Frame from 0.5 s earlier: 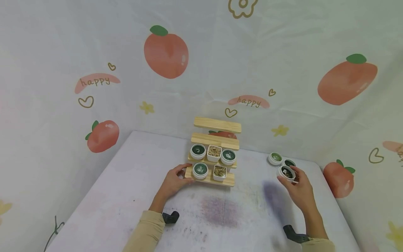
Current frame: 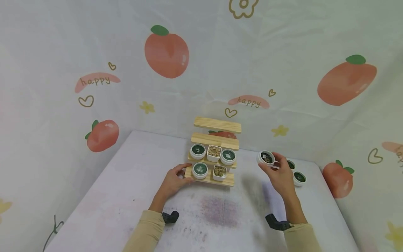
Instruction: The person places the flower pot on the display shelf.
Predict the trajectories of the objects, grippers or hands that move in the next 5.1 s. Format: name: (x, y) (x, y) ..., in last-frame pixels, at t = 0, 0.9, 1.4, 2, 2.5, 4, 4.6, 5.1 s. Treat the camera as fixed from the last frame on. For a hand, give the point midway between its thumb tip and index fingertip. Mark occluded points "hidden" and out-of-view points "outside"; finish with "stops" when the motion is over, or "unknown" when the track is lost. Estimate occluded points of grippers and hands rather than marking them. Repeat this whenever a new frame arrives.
round white pot with dark multicolored top: (266, 159) (231, 143) (214, 137) (206, 135) stops
right hand: (265, 160) (230, 144) (211, 138) (203, 134) (206, 135) (277, 155) (298, 167) (298, 173)

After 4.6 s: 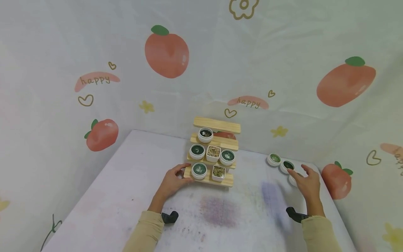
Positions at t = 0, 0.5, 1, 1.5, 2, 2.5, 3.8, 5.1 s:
round white pot with dark green top: (295, 180) (298, 179) (298, 179) (298, 180) (297, 170) (281, 158) (232, 143) (225, 138)
right hand: (297, 168) (297, 175) (297, 176) (299, 177) (299, 168) (280, 156) (230, 142) (227, 139)

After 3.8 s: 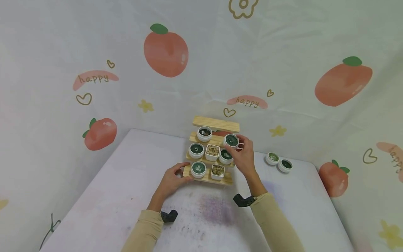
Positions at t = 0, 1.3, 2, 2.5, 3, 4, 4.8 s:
round white pot with dark green top: (231, 142) (224, 137) stops
right hand: (229, 141) (226, 138) (254, 145) (279, 151) (284, 161) (286, 167) (287, 165)

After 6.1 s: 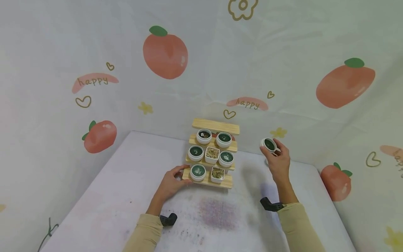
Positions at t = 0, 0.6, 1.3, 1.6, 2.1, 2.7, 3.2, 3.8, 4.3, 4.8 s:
round white pot with dark green top: (268, 146) (249, 132) (222, 117) (213, 118) (209, 119) stops
right hand: (267, 144) (247, 130) (219, 116) (212, 116) (208, 117) (212, 116) (226, 120) (250, 137) (267, 150) (272, 156)

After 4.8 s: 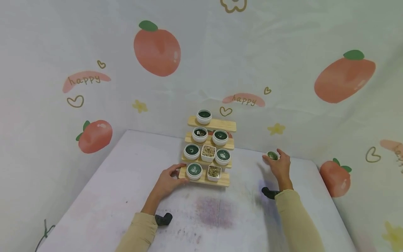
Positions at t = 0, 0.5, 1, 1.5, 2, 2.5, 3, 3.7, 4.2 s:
round white pot with light green top: (271, 157) (272, 157) (272, 157) (273, 155) (271, 152) (263, 140) (248, 127) (227, 119) (223, 119)
right hand: (270, 153) (272, 157) (272, 156) (274, 155) (271, 149) (263, 138) (249, 126) (229, 118) (224, 118)

